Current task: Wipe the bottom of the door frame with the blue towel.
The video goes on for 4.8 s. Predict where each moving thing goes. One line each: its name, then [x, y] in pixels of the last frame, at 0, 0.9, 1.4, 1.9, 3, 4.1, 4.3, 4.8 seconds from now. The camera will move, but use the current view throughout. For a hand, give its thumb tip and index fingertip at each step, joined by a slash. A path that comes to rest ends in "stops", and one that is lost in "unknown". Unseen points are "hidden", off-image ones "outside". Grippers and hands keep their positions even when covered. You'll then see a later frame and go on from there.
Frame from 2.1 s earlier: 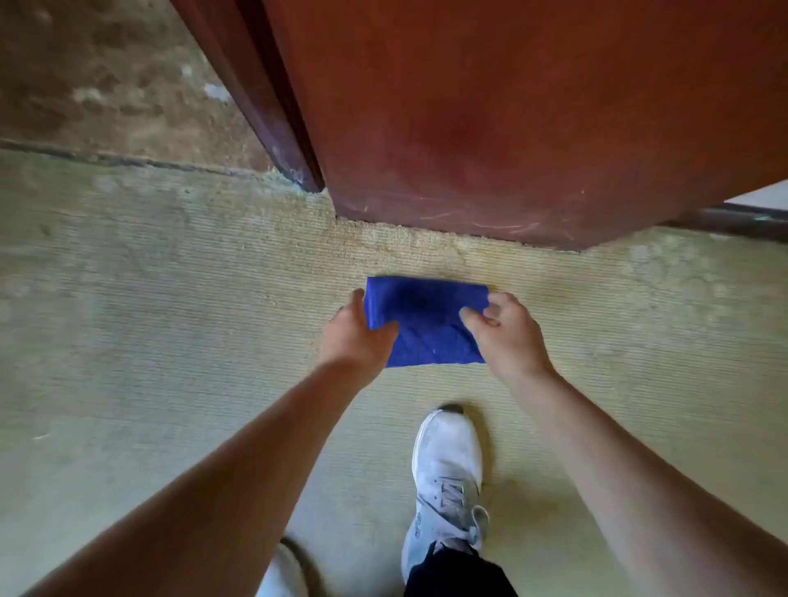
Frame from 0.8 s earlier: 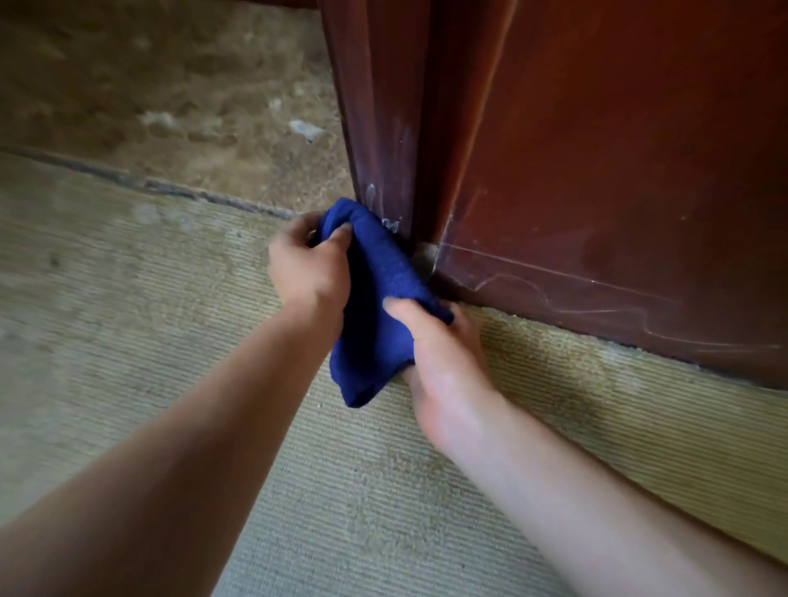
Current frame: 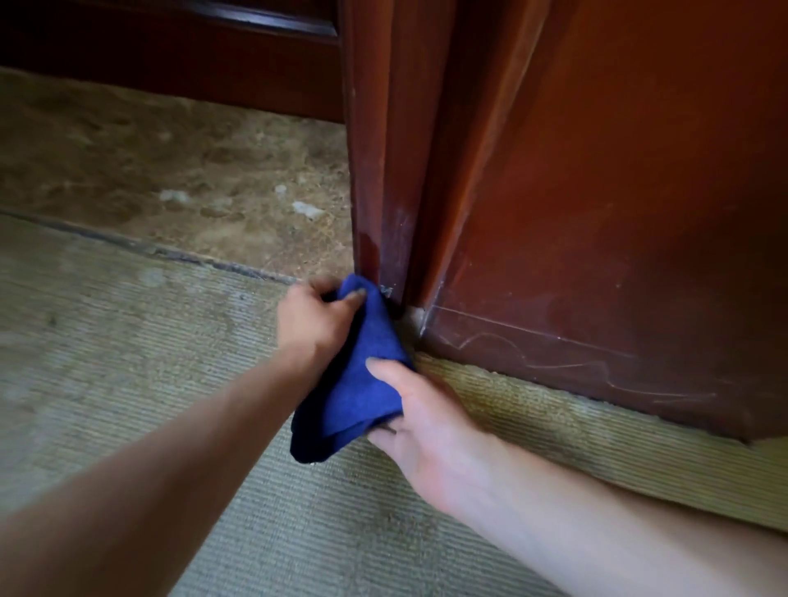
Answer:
blue towel: [353, 374] [369, 282] [376, 388] [413, 342] [397, 394] [424, 351] [411, 395] [482, 431]
left hand: [362, 283]/[357, 288] [350, 157]/[344, 177] [378, 307]/[371, 321] [380, 250]/[373, 267] [416, 313]/[410, 325] [426, 227]/[442, 223] [409, 302]/[413, 310] [436, 395]/[427, 391]
right hand: [359, 362]/[359, 353] [381, 312]/[368, 292] [396, 384]/[394, 382] [441, 325]/[423, 314] [392, 398]/[386, 390] [417, 375]/[398, 351] [419, 408]/[416, 398] [517, 405]/[518, 409]

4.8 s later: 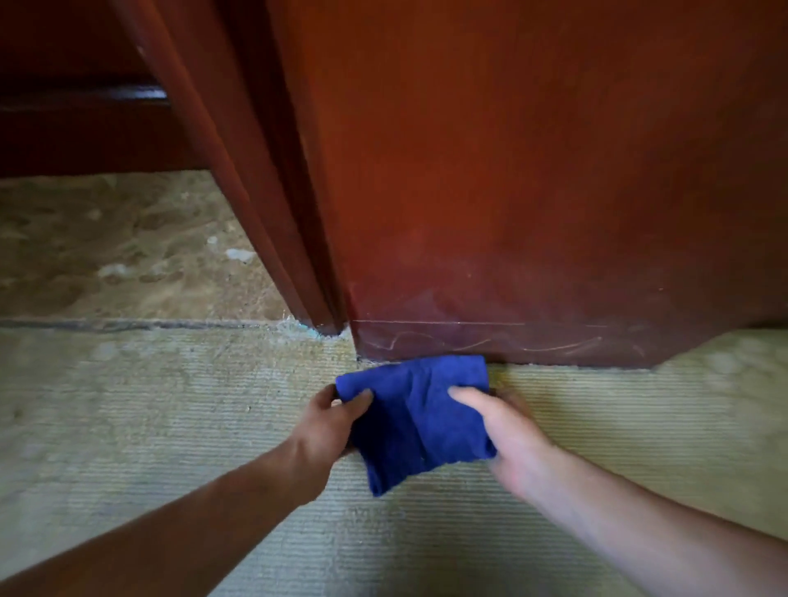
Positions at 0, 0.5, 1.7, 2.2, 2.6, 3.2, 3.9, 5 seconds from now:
blue towel: [416, 416] [393, 383] [433, 390] [426, 379] [468, 314] [533, 339] [602, 341] [599, 394]
left hand: [373, 395]/[369, 393] [350, 357]/[373, 361] [377, 355]/[369, 364] [379, 357]/[393, 370] [391, 272]/[439, 293] [472, 302]/[451, 313] [558, 318]/[564, 322] [565, 376]/[550, 384]
right hand: [440, 386]/[452, 389] [434, 363]/[432, 364] [466, 368]/[458, 377] [481, 352]/[481, 348] [572, 272]/[558, 289] [631, 309]/[636, 324] [708, 296]/[715, 314] [646, 371]/[635, 376]

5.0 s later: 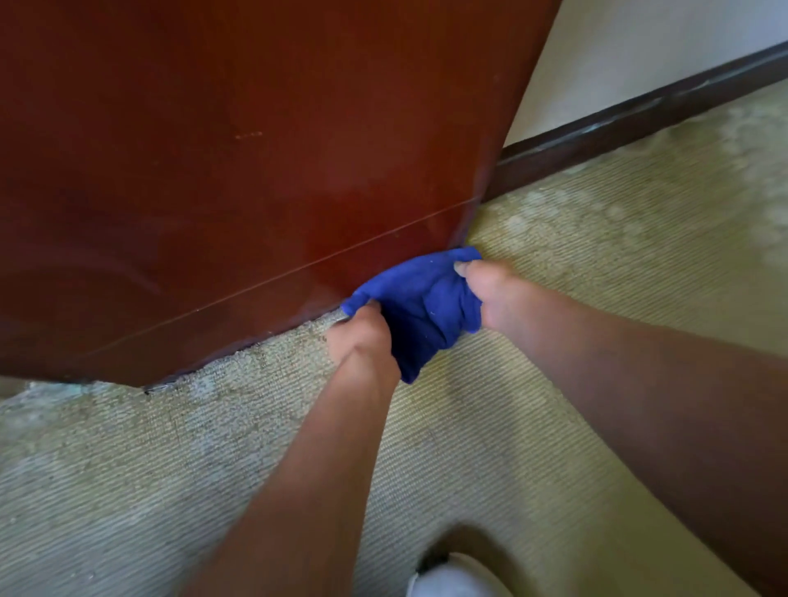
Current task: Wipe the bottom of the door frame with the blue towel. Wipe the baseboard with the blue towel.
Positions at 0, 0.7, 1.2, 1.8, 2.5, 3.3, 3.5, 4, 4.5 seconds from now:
blue towel: [416, 305] [421, 298] [441, 286] [519, 322] [534, 248] [497, 266] [501, 265] [497, 261] [513, 245]
left hand: [372, 305]/[371, 316] [371, 286]/[377, 294] [376, 280]/[393, 279] [442, 279]/[427, 292] [501, 247]/[513, 247] [477, 283]/[482, 277] [480, 278]/[473, 279] [475, 278]/[471, 268] [490, 256]/[488, 250]
right hand: [449, 264]/[446, 272] [465, 247]/[469, 250] [494, 257]/[498, 246] [556, 244]/[566, 251] [551, 183]/[535, 202] [488, 213]/[506, 221] [485, 203]/[505, 204] [495, 202]/[510, 205] [530, 197]/[531, 199]

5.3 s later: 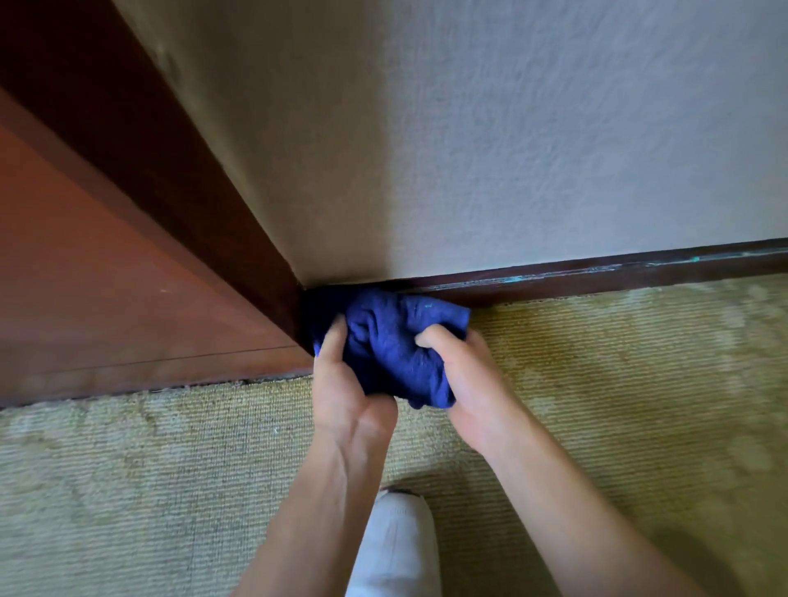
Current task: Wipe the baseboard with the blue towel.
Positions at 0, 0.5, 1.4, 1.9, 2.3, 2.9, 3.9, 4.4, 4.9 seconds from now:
blue towel: [388, 343] [402, 335] [390, 327] [383, 343] [467, 339] [479, 327] [477, 333] [423, 339] [519, 384]
left hand: [348, 315]/[384, 315] [360, 286]/[377, 313] [338, 313]/[383, 306] [337, 327]/[354, 326] [419, 313]/[423, 312] [425, 298]/[430, 305] [428, 330]/[443, 336] [396, 332]/[393, 326] [452, 335]/[438, 336]
right hand: [418, 340]/[406, 338] [435, 341]/[436, 323] [416, 315]/[422, 309] [409, 319]/[411, 322] [508, 313]/[507, 319] [518, 306]/[516, 307] [515, 278]/[516, 288] [466, 297]/[467, 302] [610, 348]/[619, 350]

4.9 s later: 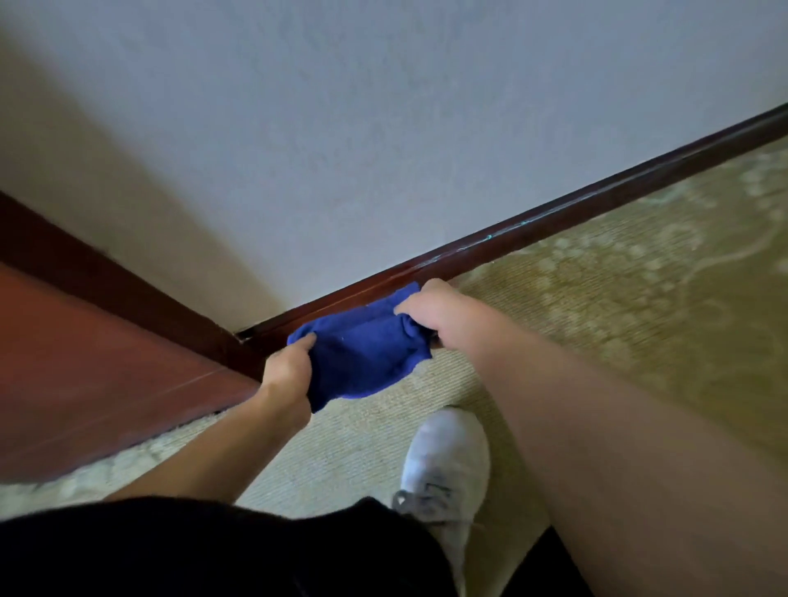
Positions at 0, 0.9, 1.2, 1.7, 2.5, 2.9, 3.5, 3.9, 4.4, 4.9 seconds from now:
blue towel: [361, 348] [445, 295] [429, 292] [497, 272] [445, 279] [492, 264] [420, 296] [445, 289] [490, 265] [531, 297]
left hand: [314, 331]/[317, 336] [401, 292]/[404, 301] [387, 290]/[390, 287] [449, 259]/[452, 272] [408, 269]/[410, 273] [451, 273]/[459, 271] [384, 302]/[389, 297] [396, 289]/[400, 287] [444, 264]/[445, 263] [489, 279]/[483, 281]
right hand: [398, 309]/[399, 309] [473, 252]/[474, 258] [461, 270]/[459, 274] [524, 242]/[525, 244] [468, 247]/[472, 253] [514, 215]/[516, 223] [447, 247]/[452, 254] [469, 260]/[475, 263] [515, 232]/[523, 233] [573, 249]/[564, 260]

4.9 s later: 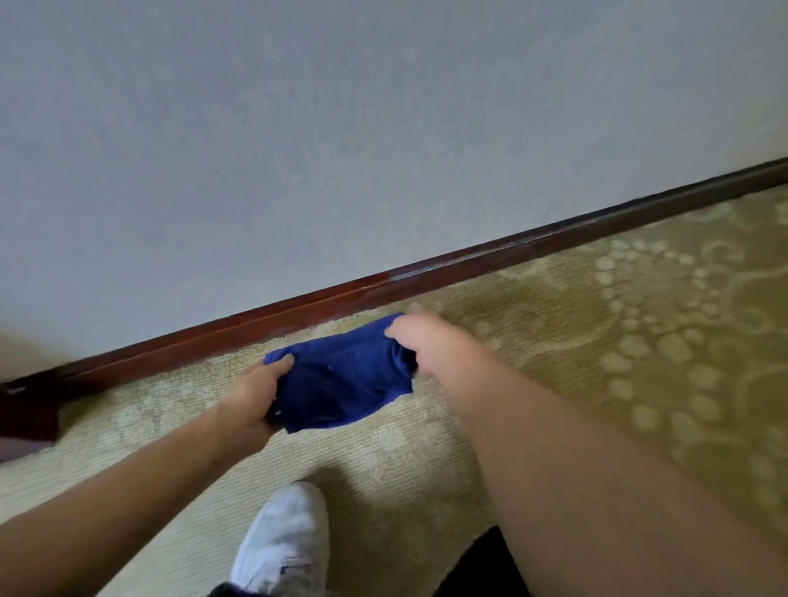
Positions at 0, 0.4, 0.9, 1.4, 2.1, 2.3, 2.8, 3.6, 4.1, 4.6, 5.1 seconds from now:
blue towel: [341, 377] [362, 341] [415, 295] [439, 291] [485, 274] [443, 292] [441, 297] [385, 308] [499, 287] [500, 297] [505, 270]
left hand: [293, 355]/[298, 352] [323, 331]/[322, 334] [374, 283]/[377, 285] [398, 278]/[399, 283] [443, 264]/[439, 269] [405, 290]/[408, 295] [408, 298]/[412, 296] [334, 296]/[331, 300] [454, 286]/[460, 282] [454, 269]/[452, 269] [461, 266]/[469, 263]
right hand: [393, 328]/[388, 337] [403, 305]/[402, 309] [454, 268]/[449, 272] [476, 269]/[473, 274] [524, 242]/[527, 246] [476, 245]/[483, 250] [480, 245]/[483, 253] [410, 281]/[421, 284] [536, 248]/[542, 252] [553, 273]/[549, 274] [544, 238]/[538, 255]

